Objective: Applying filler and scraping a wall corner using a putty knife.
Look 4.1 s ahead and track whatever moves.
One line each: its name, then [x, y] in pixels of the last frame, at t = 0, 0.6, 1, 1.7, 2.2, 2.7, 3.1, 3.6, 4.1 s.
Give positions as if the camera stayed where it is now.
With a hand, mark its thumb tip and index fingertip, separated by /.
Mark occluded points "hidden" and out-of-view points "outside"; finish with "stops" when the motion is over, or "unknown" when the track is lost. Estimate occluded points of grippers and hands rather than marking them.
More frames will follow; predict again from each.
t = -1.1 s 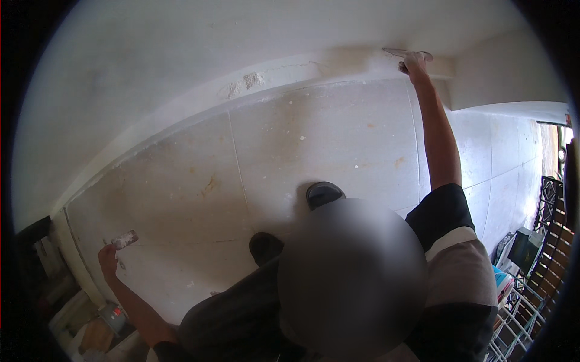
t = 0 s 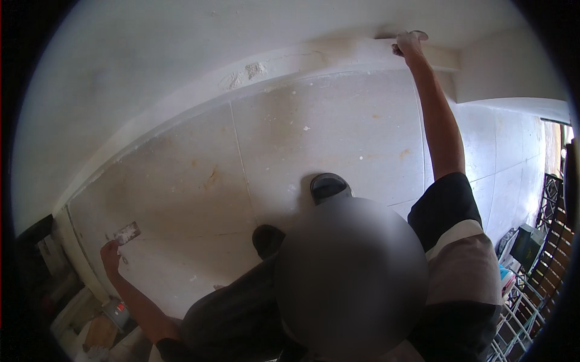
large plastering trowel: [401, 37] [403, 47] [457, 50] [443, 53] [446, 53] [457, 53] [451, 57] [483, 55] [460, 50]
small putty knife: [124, 235] [125, 235] [126, 237] [125, 231] [126, 229] [125, 230] [123, 232] [137, 212] [121, 234]
left hand: [115, 243]/[117, 244] [116, 241]/[117, 240] [116, 244]/[118, 244] [114, 235]/[116, 237] [116, 234]/[118, 235] [113, 236]/[115, 237] [112, 237]/[114, 238] [121, 220]/[123, 221] [114, 234]/[115, 234]
right hand: [397, 32]/[396, 34] [403, 43]/[407, 47] [457, 47]/[457, 49] [443, 50]/[443, 52] [447, 50]/[447, 51] [455, 52]/[454, 52] [451, 55]/[452, 56] [475, 62]/[475, 58] [462, 56]/[462, 55]

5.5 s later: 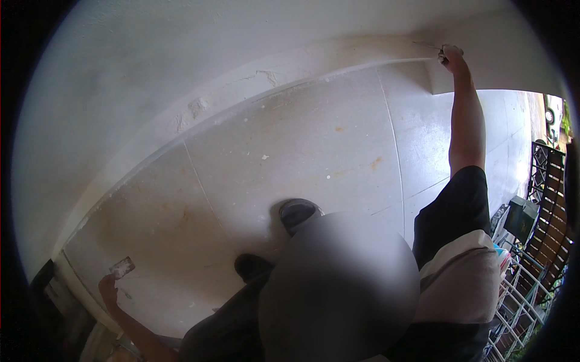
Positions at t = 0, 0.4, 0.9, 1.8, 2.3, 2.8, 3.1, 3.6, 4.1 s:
large plastering trowel: [440, 49] [445, 51] [466, 57] [482, 62] [422, 85] [429, 73] [421, 71] [387, 63] [333, 68]
small putty knife: [120, 270] [122, 266] [127, 250] [128, 244] [127, 251] [130, 259] stops
left hand: [113, 269]/[114, 268] [115, 265]/[117, 265] [120, 254]/[122, 254] [120, 258]/[120, 258] [118, 258]/[120, 257] [122, 265]/[124, 265] stops
right hand: [452, 48]/[454, 50] [455, 50]/[455, 52] [475, 61]/[475, 63] [474, 58]/[475, 60] [433, 94]/[440, 94] [435, 84]/[447, 77] [430, 82]/[436, 67] [400, 69]/[404, 55] [345, 74]/[352, 53]

